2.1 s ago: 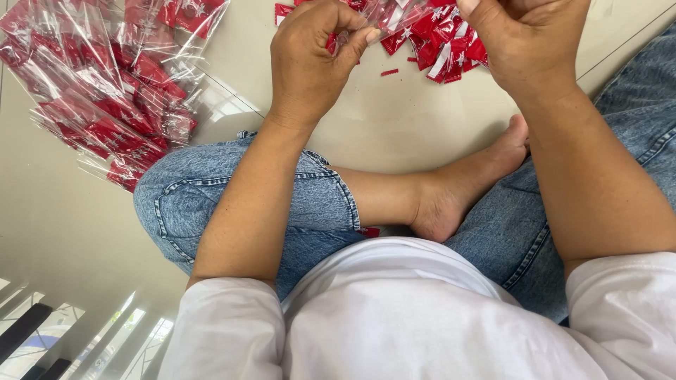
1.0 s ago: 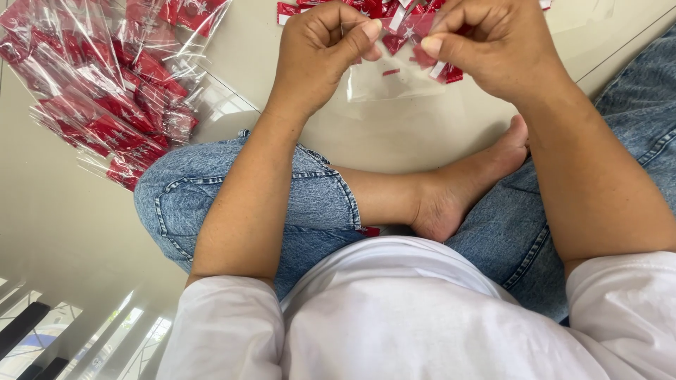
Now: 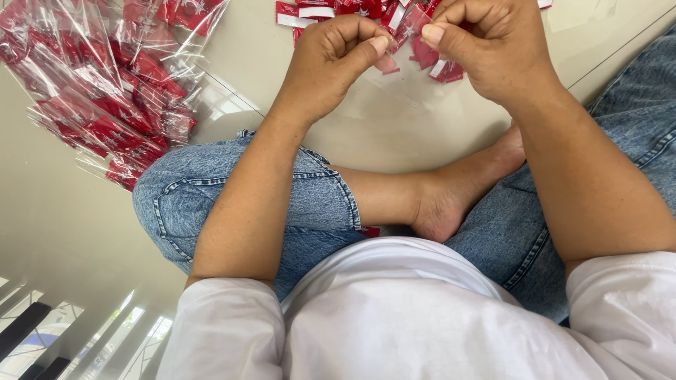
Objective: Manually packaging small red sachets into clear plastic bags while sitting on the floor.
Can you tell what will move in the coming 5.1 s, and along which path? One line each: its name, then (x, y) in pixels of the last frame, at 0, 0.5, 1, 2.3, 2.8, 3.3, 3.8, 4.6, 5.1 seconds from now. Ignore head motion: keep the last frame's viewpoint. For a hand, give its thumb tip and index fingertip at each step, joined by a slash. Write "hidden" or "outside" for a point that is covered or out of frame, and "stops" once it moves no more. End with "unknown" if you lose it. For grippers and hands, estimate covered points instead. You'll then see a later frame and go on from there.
clear plastic bag: (407, 65) (416, 87) (405, 87) (490, 48) (472, 72) (449, 93) (454, 66) stops
small red sachet: hidden hidden hidden hidden (501, 79) (475, 98) (470, 69) stops
left hand: (384, 48)/(390, 46) (397, 77)/(392, 78) (394, 77)/(395, 76) (360, 100)/(360, 81) (397, 153)/(403, 128) (391, 155)/(400, 128) stops
right hand: (428, 35)/(430, 40) (419, 51)/(421, 49) (408, 63)/(412, 61) (535, 34)/(531, 39) (505, 51)/(500, 52) (484, 67)/(475, 75) (477, 46)/(465, 55) stops

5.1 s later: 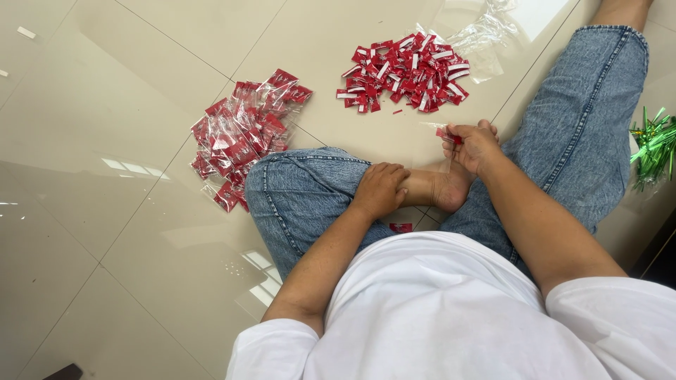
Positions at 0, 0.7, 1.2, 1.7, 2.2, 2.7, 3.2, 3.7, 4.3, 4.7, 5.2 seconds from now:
clear plastic bag: (439, 137) (436, 136) (437, 139) (429, 128) (354, 166) (377, 134) (394, 119) (417, 105) (402, 73) (404, 87) (410, 97)
small red sachet: (452, 138) (447, 138) (449, 140) (443, 128) (364, 157) (402, 135) (420, 109) hidden hidden hidden hidden
left hand: (403, 191)/(407, 174) (398, 195)/(403, 174) (337, 267)/(345, 250) (321, 307)/(323, 279) (300, 314)/(281, 290) (288, 302)/(276, 283) (287, 235)/(266, 213) (408, 119)/(393, 90) (387, 79)/(381, 79) (409, 83)/(393, 70) (406, 89)/(403, 93)
right hand: (452, 123)/(446, 129) (447, 126)/(441, 131) (450, 126)/(443, 131) (447, 116)/(447, 122) (370, 146)/(367, 151) (401, 119)/(395, 119) (412, 93)/(406, 95) (419, 87)/(417, 87) (426, 75)/(427, 82) (423, 94)/(425, 99) (419, 95)/(421, 96)

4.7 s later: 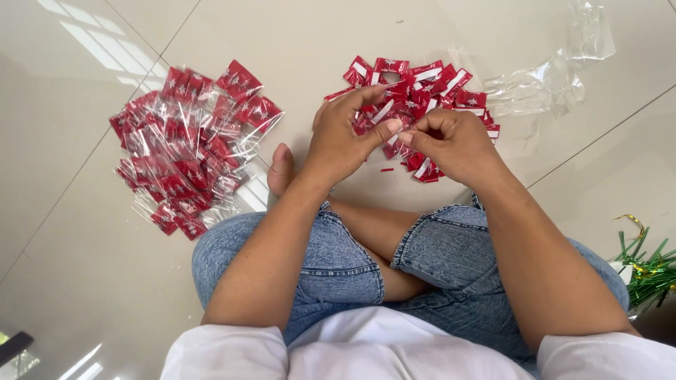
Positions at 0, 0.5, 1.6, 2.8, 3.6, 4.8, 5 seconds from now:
clear plastic bag: (389, 125) (393, 141) (393, 166) (399, 142) (394, 132) (392, 140) (389, 139)
small red sachet: hidden hidden hidden (434, 134) (403, 118) (408, 128) (391, 132)
left hand: (396, 126)/(380, 94) (391, 131)/(387, 132) (391, 144)/(395, 144) (400, 163)/(400, 109) (400, 133)/(394, 111) (374, 138)/(386, 129) (375, 134)/(384, 122)
right hand: (410, 141)/(412, 146) (406, 140)/(408, 141) (416, 135)/(407, 130) (404, 144)/(413, 139) (403, 129)/(413, 136) (410, 132)/(409, 117) (404, 138)/(397, 130)

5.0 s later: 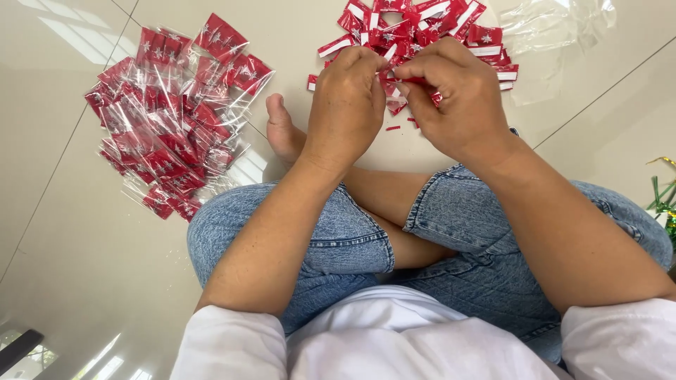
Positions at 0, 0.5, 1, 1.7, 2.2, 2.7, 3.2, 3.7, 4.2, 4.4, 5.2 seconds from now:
clear plastic bag: (391, 84) (398, 70) (405, 55) (416, 65) (420, 70) (418, 75) (377, 66) (338, 57) (359, 54) (362, 50) (336, 71)
small red sachet: (393, 76) (395, 73) (397, 70) (394, 82) (386, 86) (381, 79) (366, 72) (352, 65) (339, 59) (341, 55) (321, 71)
small red sachet: hidden hidden hidden hidden hidden hidden hidden hidden hidden (422, 49) (447, 63)
left hand: (374, 80)/(384, 65) (413, 88)/(428, 63) (394, 78)/(389, 50) (399, 88)/(396, 63) (405, 93)/(406, 78) (394, 80)/(394, 68) (330, 44)/(341, 43) (323, 44)/(335, 41) (323, 46)/(330, 31) (325, 45)/(332, 29) (305, 63)/(306, 60)
right hand: (408, 83)/(400, 72) (418, 81)/(422, 46) (429, 73)/(438, 37) (414, 92)/(416, 58) (411, 97)/(413, 61) (402, 92)/(411, 66) (403, 92)/(384, 89) (411, 94)/(398, 79) (426, 63)/(408, 55) (432, 64)/(419, 43) (444, 76)/(455, 69)

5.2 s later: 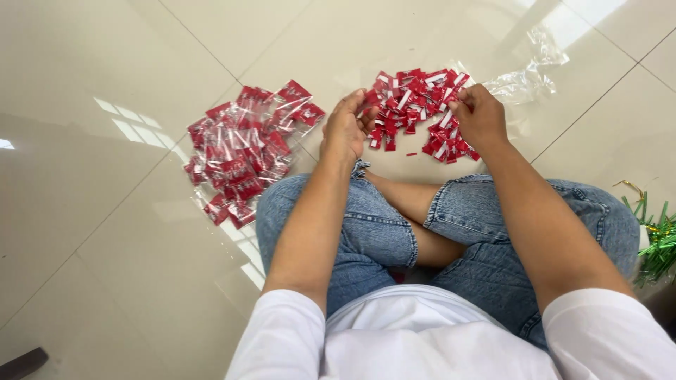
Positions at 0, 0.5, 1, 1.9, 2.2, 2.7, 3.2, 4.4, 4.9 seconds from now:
clear plastic bag: (378, 100) (383, 129) (392, 136) (403, 157) (408, 162) (410, 154) (355, 132) (344, 114) (353, 113)
small red sachet: (369, 100) (375, 136) (380, 144) (391, 163) (391, 167) (395, 157) hidden (334, 116) (338, 118)
small red sachet: (454, 97) (443, 119) (434, 136) (405, 159) (404, 168) (409, 161) hidden (353, 114) (355, 111)
left hand: (359, 94)/(359, 94) (366, 132)/(371, 129) (372, 143)/(374, 136) (392, 163)/(394, 156) (398, 168)/(399, 162) (401, 160)/(403, 156) (355, 129)/(356, 123) (345, 113)/(347, 110) (349, 115)/(350, 111)
right hand: (453, 105)/(460, 101) (447, 128)/(449, 114) (435, 139)/(440, 127) (423, 162)/(420, 143) (414, 167)/(415, 161) (412, 154)/(416, 156) (399, 154)/(403, 152) (357, 158)/(355, 151) (361, 151)/(362, 146)

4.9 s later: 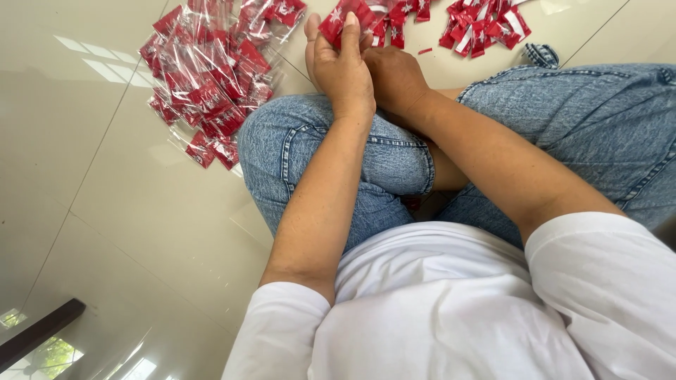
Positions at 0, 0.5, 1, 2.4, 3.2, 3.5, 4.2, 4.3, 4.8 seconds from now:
clear plastic bag: (354, 19) (378, 22) (411, 23) (423, 49) (425, 50) (427, 54) (420, 49) stops
small red sachet: (335, 28) (349, 36) (384, 34) (398, 41) (402, 40) (405, 43) (399, 36) stops
small red sachet: (357, 15) (381, 28) (408, 34) (411, 64) (415, 66) (418, 70) (415, 66) (417, 68) (411, 67)
small red sachet: hidden (406, 38) outside (423, 40) (426, 40) (428, 40) (422, 38) (420, 37) (415, 37)
left hand: (349, 23)/(349, 16) (364, 34)/(368, 29) (394, 41)/(399, 39) (404, 40)/(412, 37) (405, 41)/(413, 41) (411, 45)/(419, 45) (406, 42)/(411, 41) (408, 43)/(414, 42) (407, 43)/(408, 38)
right hand: (367, 72)/(367, 64) (412, 57)/(403, 41) outside (441, 37)/(443, 30) (439, 44)/(440, 43) (443, 43)/(442, 47) (436, 38)/(433, 35) (436, 50)/(437, 37) (433, 61)/(437, 57)

